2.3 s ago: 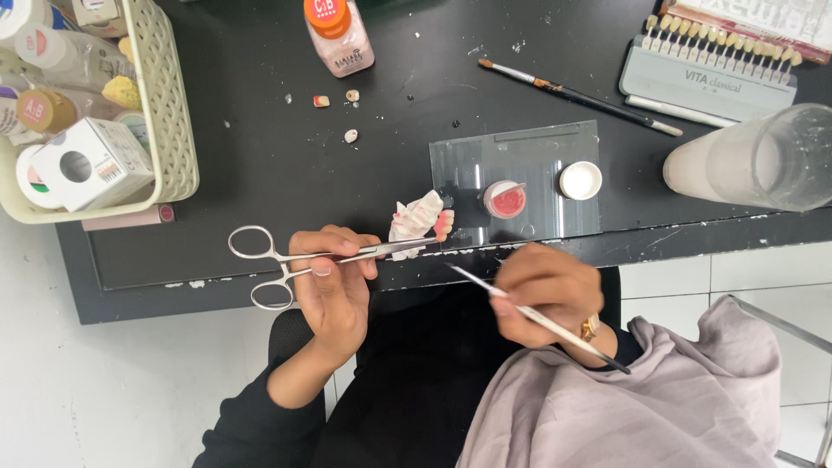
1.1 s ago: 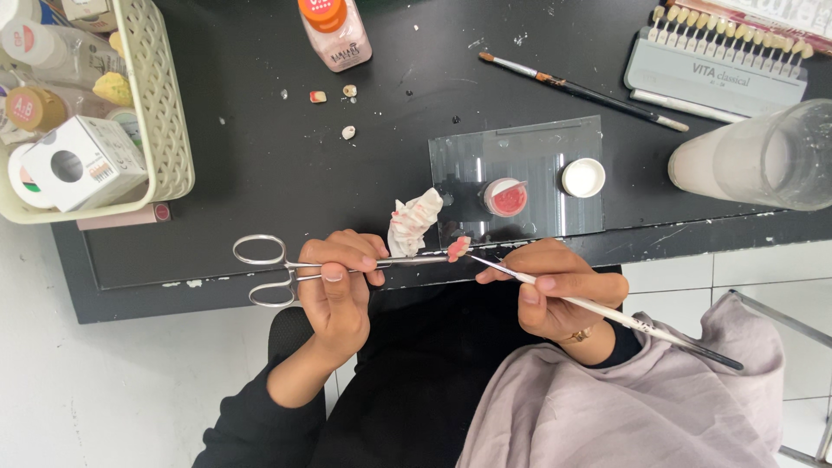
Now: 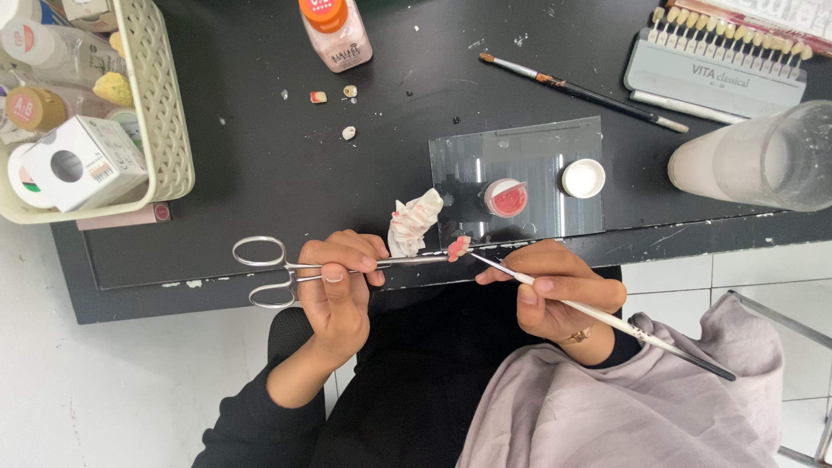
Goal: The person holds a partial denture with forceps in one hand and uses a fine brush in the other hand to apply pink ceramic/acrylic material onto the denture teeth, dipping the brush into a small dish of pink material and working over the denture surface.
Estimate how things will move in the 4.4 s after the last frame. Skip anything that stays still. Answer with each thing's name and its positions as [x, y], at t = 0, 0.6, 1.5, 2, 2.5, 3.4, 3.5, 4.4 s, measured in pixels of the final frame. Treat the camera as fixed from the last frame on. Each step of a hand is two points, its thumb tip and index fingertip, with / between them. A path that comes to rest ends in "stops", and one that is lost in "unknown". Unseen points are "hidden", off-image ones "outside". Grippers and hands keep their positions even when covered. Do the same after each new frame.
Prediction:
steel forceps: [338, 265] [347, 260] [351, 261] [353, 259] [353, 258] [354, 257] [354, 257] hidden
fine white brush with black end: [602, 316] [590, 304] [584, 302] [583, 300] [587, 298] [587, 298] [589, 298] [581, 298]
left hand: [332, 272]/[361, 265] [335, 268]/[363, 262] [347, 265]/[372, 260] stops
right hand: [525, 283]/[549, 270] [528, 283]/[549, 270] [519, 276]/[529, 261] [518, 275]/[528, 260] [524, 272]/[536, 257] [525, 270]/[536, 255] [526, 271]/[538, 256] [518, 272]/[528, 256]

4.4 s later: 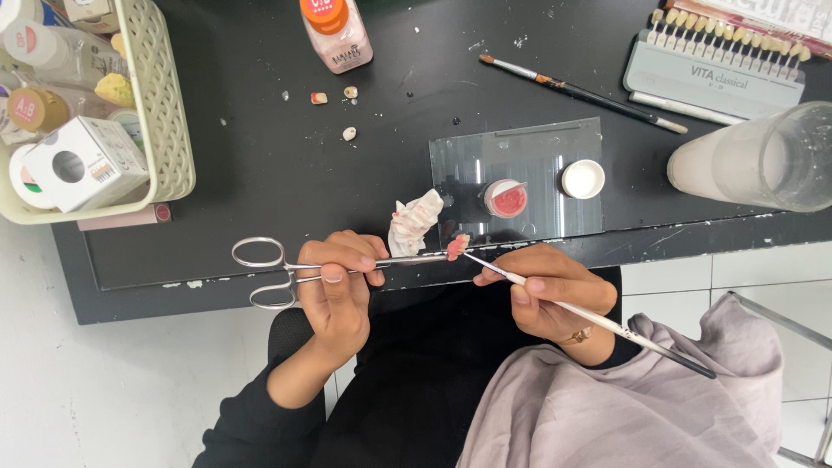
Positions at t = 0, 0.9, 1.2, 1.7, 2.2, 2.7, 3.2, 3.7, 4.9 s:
right hand: [518, 284]/[529, 268] [530, 289]/[555, 273] [527, 285]/[549, 268] [521, 279]/[543, 267] [523, 278]/[546, 264] [525, 276]/[549, 264] [529, 282]/[548, 270] [526, 276]/[544, 264] [531, 277]/[552, 264]

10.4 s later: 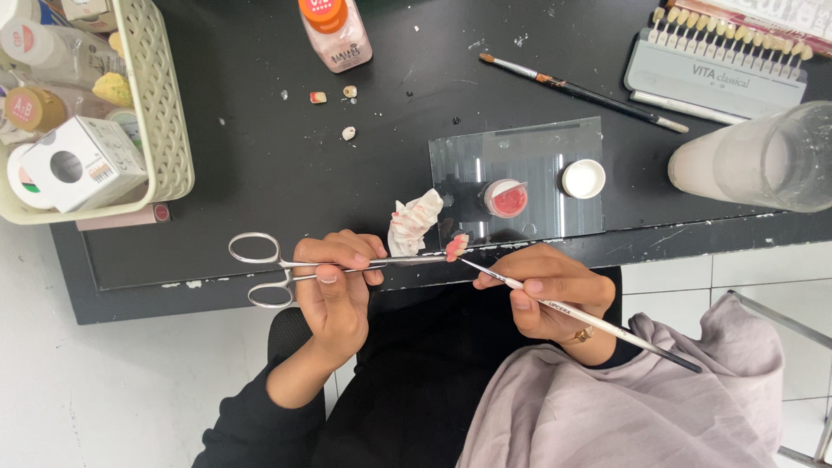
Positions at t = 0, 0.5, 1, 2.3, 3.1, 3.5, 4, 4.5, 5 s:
steel forceps: [337, 265] [338, 263] [341, 259] [344, 257] [351, 251] [356, 246] [348, 254] [352, 244] [357, 235]
pink and white partial denture: [456, 247] [458, 244] [462, 241] [465, 238] [471, 235] [480, 226] [462, 232] [464, 221] [464, 212]
fine white brush with black end: [581, 316] [580, 315] [589, 312] [595, 308] [600, 308] [621, 289] [582, 297] [584, 285] [583, 273]
left hand: [327, 273]/[355, 262] [328, 269]/[356, 259] [331, 266]/[358, 256] [334, 264]/[361, 252] [337, 257]/[365, 244] [347, 253]/[372, 241] [339, 262]/[363, 247] [344, 250]/[366, 237] [346, 239]/[369, 227]
right hand: [514, 286]/[528, 275] [516, 289]/[528, 275] [520, 283]/[531, 268] [532, 283]/[546, 267] [529, 280]/[541, 267] [560, 267]/[585, 255] [526, 269]/[548, 260] [528, 256]/[548, 249] [524, 245]/[545, 236]

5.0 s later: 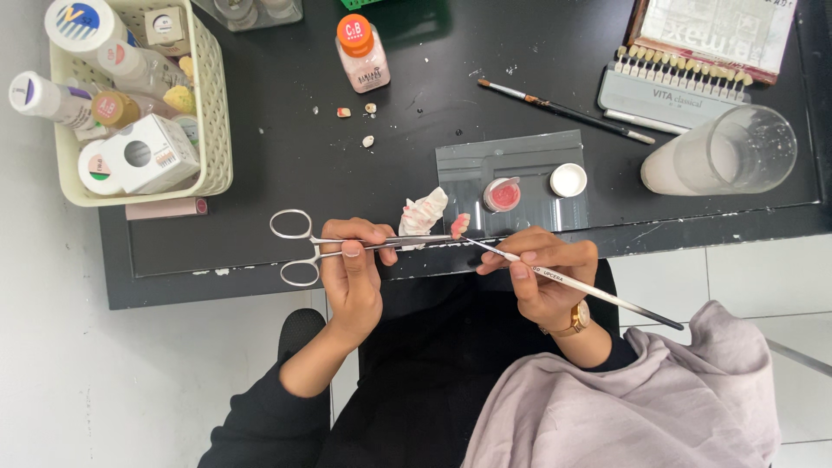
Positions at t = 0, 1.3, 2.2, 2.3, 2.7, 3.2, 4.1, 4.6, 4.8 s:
steel forceps: [361, 244] [371, 214] [363, 211] [363, 212] [363, 222] [360, 213] stops
pink and white partial denture: [460, 225] [447, 263] [422, 276] [426, 276] [427, 282] [444, 259] [452, 259] stops
fine white brush with black end: [572, 282] [575, 243] [554, 232] [550, 234] [546, 242] [565, 225] [622, 182] stops
left hand: [351, 246]/[372, 238] [351, 202]/[386, 221] [349, 181]/[373, 217] [349, 184]/[374, 219] [352, 198]/[378, 224] [350, 200]/[377, 217] [358, 202]/[384, 213] stops
right hand: [516, 256]/[536, 248] [532, 210]/[550, 201] [507, 192]/[531, 188] [503, 195]/[530, 190] [494, 204]/[519, 199] [523, 190]/[545, 184] [563, 166]/[556, 155] [569, 164]/[565, 160] [570, 165]/[570, 161]

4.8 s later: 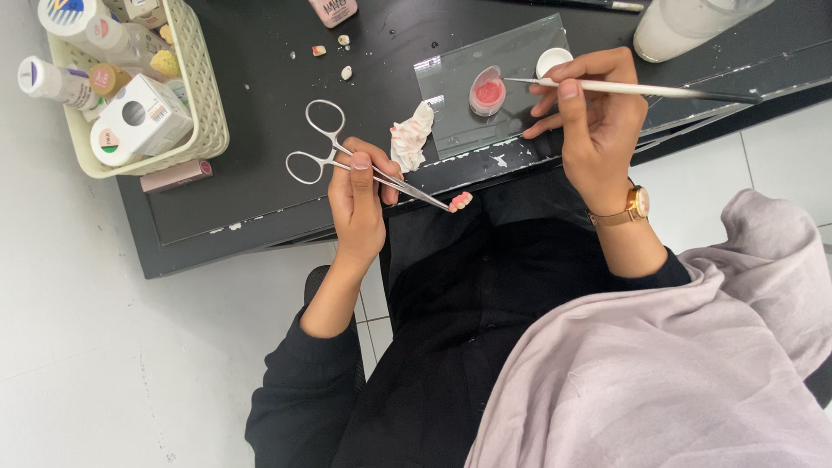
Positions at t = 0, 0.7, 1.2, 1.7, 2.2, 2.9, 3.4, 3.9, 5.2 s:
steel forceps: [368, 170] [368, 168] [370, 169] [369, 171] [368, 184] [376, 216] [372, 226] hidden [374, 227]
pink and white partial denture: [460, 202] [460, 200] [462, 201] [463, 200] [470, 189] [480, 205] [478, 214] hidden [479, 214]
fine white brush with black end: [629, 88] [628, 91] [632, 95] [607, 163] [637, 139] [655, 207] [654, 225] [654, 229] [662, 230]
left hand: [357, 157]/[387, 169] [357, 156]/[388, 168] [358, 156]/[389, 169] [359, 159]/[387, 170] [364, 175]/[389, 180] [370, 211]/[392, 211] [367, 225]/[390, 226] unknown
right hand: [565, 80]/[566, 77] [564, 81]/[563, 81] [569, 84]/[568, 83] [546, 120]/[576, 117] [537, 131]/[534, 122] [530, 202]/[560, 183] [525, 219]/[547, 206] [519, 219]/[546, 211] [524, 220]/[554, 212]

